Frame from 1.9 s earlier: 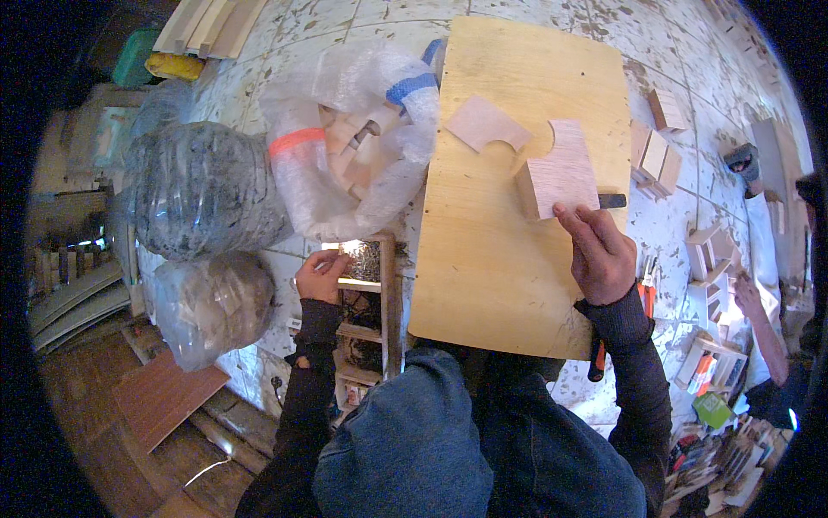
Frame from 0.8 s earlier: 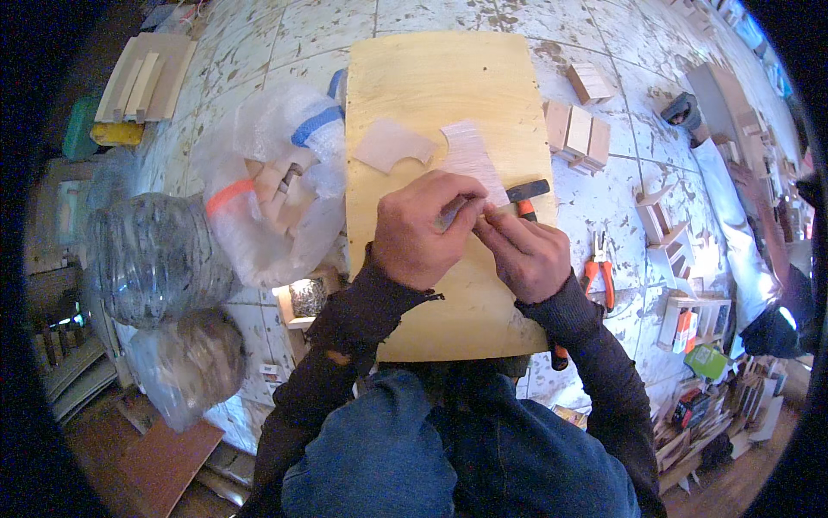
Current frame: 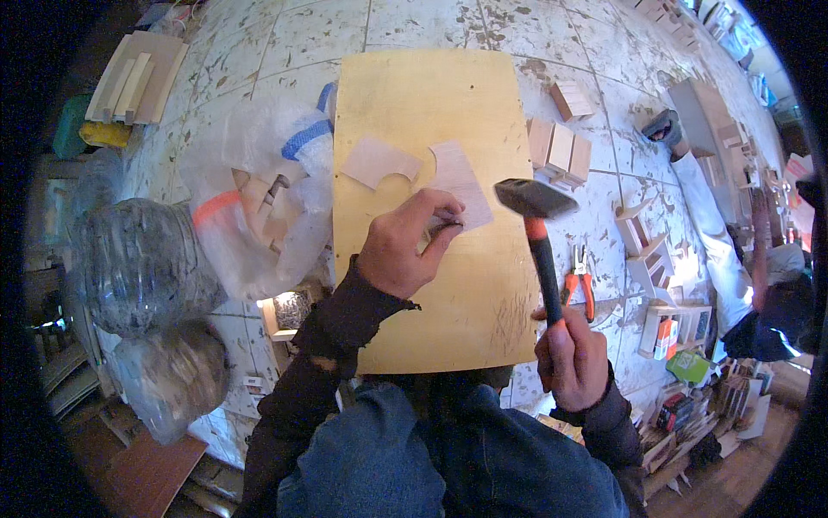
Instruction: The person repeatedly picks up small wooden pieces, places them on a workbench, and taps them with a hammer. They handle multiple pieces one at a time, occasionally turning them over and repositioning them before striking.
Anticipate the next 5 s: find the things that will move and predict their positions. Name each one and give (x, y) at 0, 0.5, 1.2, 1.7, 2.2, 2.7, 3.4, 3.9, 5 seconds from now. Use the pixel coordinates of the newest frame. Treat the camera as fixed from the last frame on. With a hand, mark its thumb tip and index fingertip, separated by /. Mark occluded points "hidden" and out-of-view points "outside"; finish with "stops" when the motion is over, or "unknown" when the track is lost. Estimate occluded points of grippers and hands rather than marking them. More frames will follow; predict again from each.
hammer with orange and black handle: (542, 256) (631, 319) (523, 268) (667, 349) (489, 278) (539, 284) (555, 277) (507, 271) (602, 365)
wooden block assembly with notched plywood side: (458, 184) (462, 192) (453, 189) (459, 197) (460, 191) (440, 222) (440, 222) (448, 220) (447, 223)
left hand: (453, 230)/(452, 211) (437, 209)/(428, 182) (440, 237)/(443, 226) (447, 248)/(429, 188) (445, 246)/(437, 191) (297, 294)/(291, 291) (275, 317)/(274, 311) (413, 234)/(421, 220) (434, 262)/(417, 189)
right hand: (549, 326)/(537, 320) (548, 355)/(537, 359) (532, 342)/(531, 338) (569, 363)/(553, 382) (509, 340)/(515, 337) (541, 329)/(535, 343) (559, 332)/(547, 348) (533, 330)/(529, 346) (517, 368)/(517, 371)

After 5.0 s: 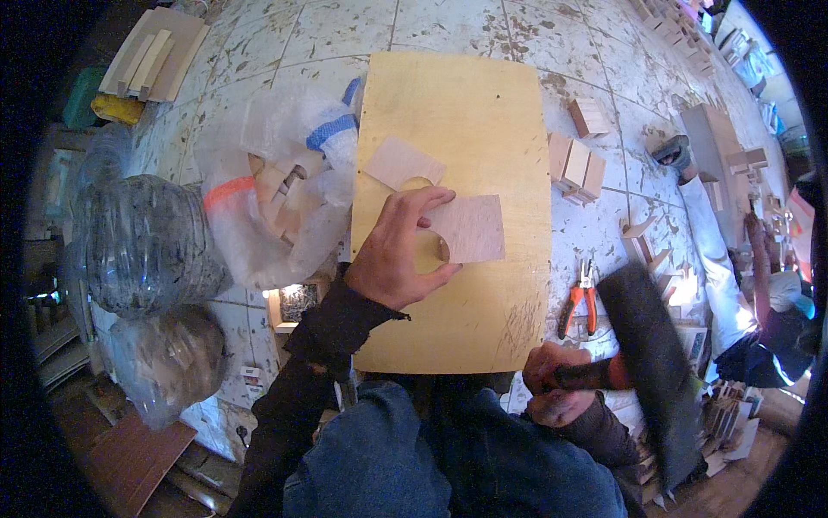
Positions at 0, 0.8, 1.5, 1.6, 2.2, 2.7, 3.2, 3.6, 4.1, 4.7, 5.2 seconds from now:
hammer with orange and black handle: (611, 373) (557, 275) (544, 264) stops
wooden block assembly with notched plywood side: (467, 228) (481, 237) (460, 229) (464, 231) (445, 240) (442, 239) (432, 245) (430, 243) (428, 243) (437, 245) hidden
notched plywood panel: (402, 164) (402, 164) (414, 173) (428, 186) (439, 209) (438, 209) (437, 213) (434, 211) (434, 213) (436, 214) (440, 195)
left hand: (453, 265)/(445, 192) (414, 243)/(435, 229) (401, 183)/(394, 165) (414, 195)/(408, 180) (443, 259)/(442, 231) (441, 256)/(446, 233) (330, 283)/(327, 267) (306, 308)/(304, 300) (284, 303)/(281, 296) (287, 296)/(282, 288) (469, 231)/(475, 218)
right hand: (532, 372)/(526, 376) (551, 320)/(553, 322) (488, 261)/(493, 235) (486, 258)/(493, 234) (486, 257)/(483, 239) (485, 258)/(478, 234) (471, 274)/(466, 236) (463, 268)/(468, 246) (473, 273)/(465, 234) (475, 272)/(470, 238) (481, 273)/(472, 241)

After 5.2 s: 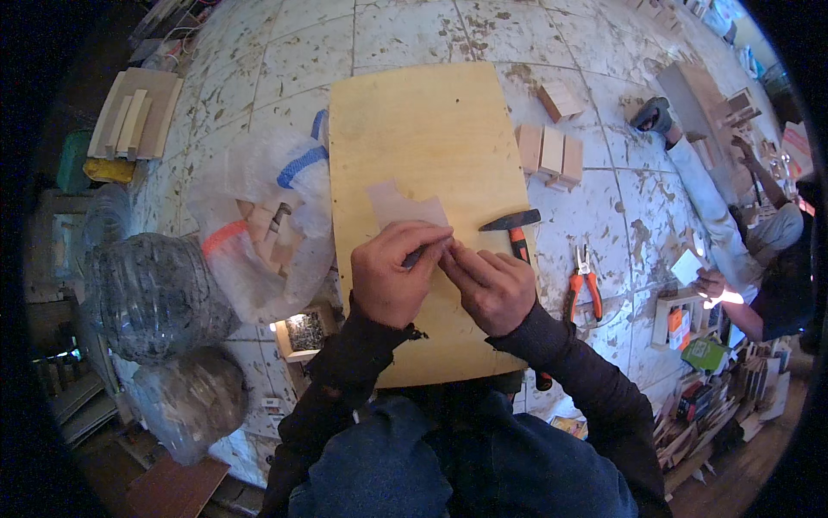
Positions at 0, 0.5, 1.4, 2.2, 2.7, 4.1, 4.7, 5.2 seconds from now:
hammer with orange and black handle: (520, 249) (531, 267) (498, 276) (505, 282) (566, 304) (503, 287) (526, 283) (483, 276)
wooden block assembly with notched plywood side: hidden hidden (431, 238) (426, 231) (426, 244) (419, 249) (419, 249) (425, 254)
notched plywood panel: (409, 211) (409, 212) (423, 220) (414, 217) (419, 227) (419, 236) (419, 236) (427, 220)
left hand: (438, 242)/(441, 228) (441, 248)/(446, 236) (419, 242)/(413, 205) (428, 260)/(435, 244) (420, 255)/(403, 221) (317, 332)/(313, 329) (344, 278)/(341, 261) (425, 255)/(418, 224)
right hand: (461, 280)/(445, 250) (529, 292)/(552, 294) (524, 331)/(525, 334) (527, 331)/(529, 340) (555, 369)/(549, 369) (516, 324)/(518, 339) (535, 326)/(533, 344) (512, 328)/(519, 349)

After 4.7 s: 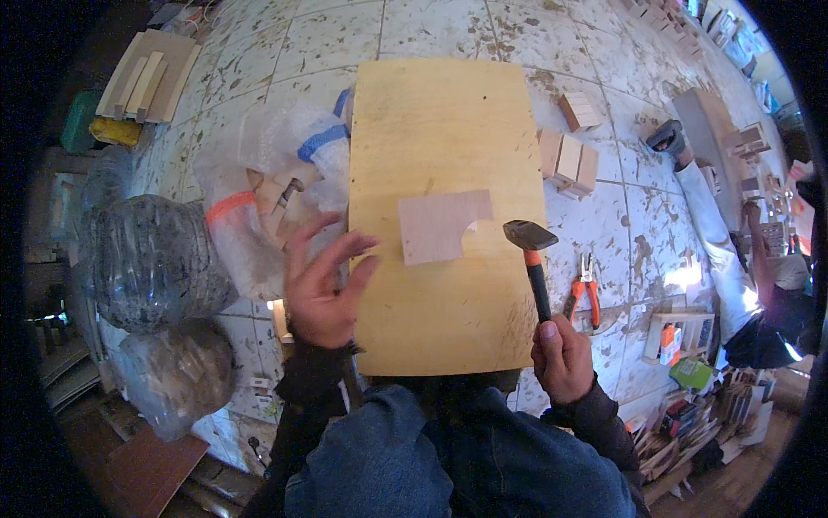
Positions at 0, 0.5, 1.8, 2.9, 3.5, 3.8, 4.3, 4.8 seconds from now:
hammer with orange and black handle: (537, 282) (499, 269) (535, 256) (523, 223) stops
wooden block assembly with notched plywood side: (436, 237) (441, 243) (480, 276) hidden hidden hidden hidden hidden
notched plywood panel: (437, 224) (447, 209) (483, 268) hidden hidden hidden hidden hidden
notched plywood panel: hidden hidden hidden (257, 226) (299, 216) (324, 218) (328, 221) (414, 221)
U-shaped wooden block: hidden hidden hidden (583, 164) (586, 125) (494, 119) (487, 99) (437, 256)
U-shaped wooden block: hidden hidden hidden hidden (557, 128) (476, 144) (459, 112) (459, 112)
left hand: (359, 259)/(358, 241) (444, 244)/(441, 212) (469, 287)/(465, 237) (243, 235)/(233, 231) (263, 226)/(253, 216) (288, 226)/(280, 214) (290, 225)/(279, 213) (381, 184)/(371, 171)
right hand: (543, 325)/(538, 343) (527, 323)/(529, 346) (542, 288)/(550, 273) (562, 185)/(586, 167) (567, 157)/(595, 148) (492, 151)/(517, 124) (480, 160)/(501, 150) (470, 219)/(480, 195)

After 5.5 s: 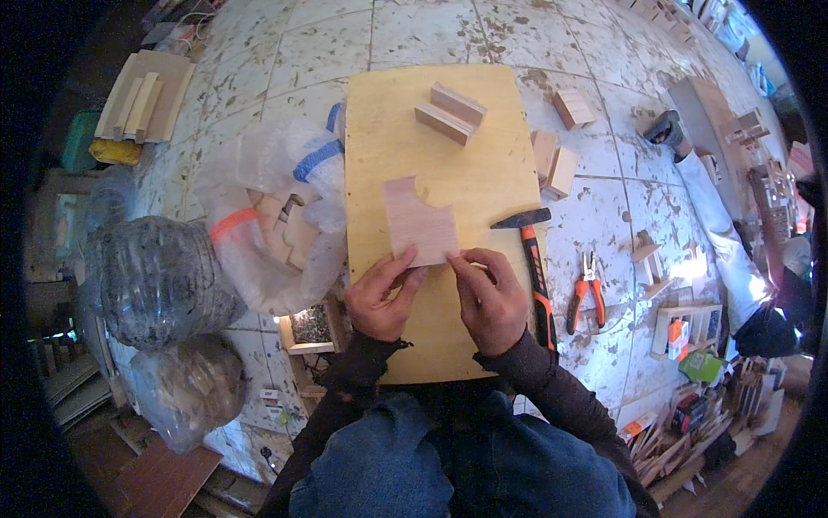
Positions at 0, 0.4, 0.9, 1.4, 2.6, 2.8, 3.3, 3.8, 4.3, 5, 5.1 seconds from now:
hammer with orange and black handle: (537, 275) (537, 275) (537, 275) (537, 275) (537, 275) (537, 275) (537, 275) (548, 261) (660, 280) (559, 265) (606, 271)
notched plywood panel: (420, 228) (423, 224) (425, 223) (436, 217) (433, 219) (431, 219) (409, 201) (407, 203) (448, 228) stops
U-shaped wooden block: hidden hidden hidden (433, 257) (438, 259) (439, 260) (459, 252) hidden hidden hidden hidden
left hand: (420, 273)/(411, 249) (429, 270)/(423, 249) (432, 269)/(431, 251) (316, 323)/(318, 317) (277, 322)/(271, 306) (342, 286)/(340, 268) (455, 240)/(458, 231) (459, 243)/(453, 228) (444, 236)/(432, 206) (437, 232)/(429, 203) (441, 230)/(436, 204)
right hand: (459, 273)/(454, 255) (470, 262)/(467, 247) (477, 275)/(465, 250) (496, 259)/(462, 242) (486, 259)/(460, 243) (486, 264)/(458, 243) (503, 265)/(497, 241) (567, 315)/(562, 323) (624, 350)/(598, 370) (573, 343)/(560, 360) (592, 349)/(568, 362)

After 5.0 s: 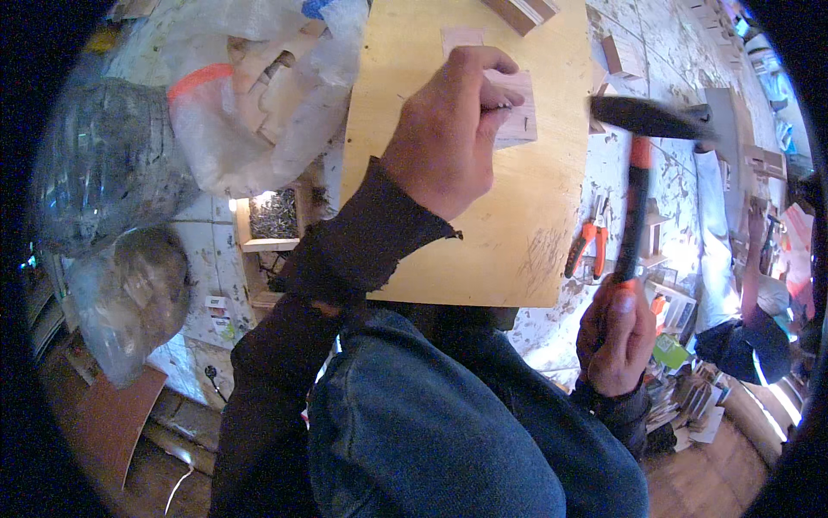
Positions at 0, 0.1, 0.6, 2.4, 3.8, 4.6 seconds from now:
hammer with orange and black handle: (637, 194) (689, 220) (622, 205) (560, 246) (560, 246) hidden
notched plywood panel: (511, 104) (512, 105) (486, 79) (641, 135) (609, 217) (564, 155)
U-shaped wooden block: hidden hidden hidden (431, 93) (455, 91) (455, 91)
left hand: (491, 109)/(499, 66) (498, 107)/(504, 72) (501, 133)/(512, 116) (446, 134)/(441, 111) (518, 197)/(547, 182) (520, 177)/(530, 176)
right hand: (627, 290)/(595, 306) (649, 303)/(606, 310) (606, 302)/(581, 308) (655, 153)/(630, 146) (519, 225)/(529, 202) (545, 218)/(544, 201)

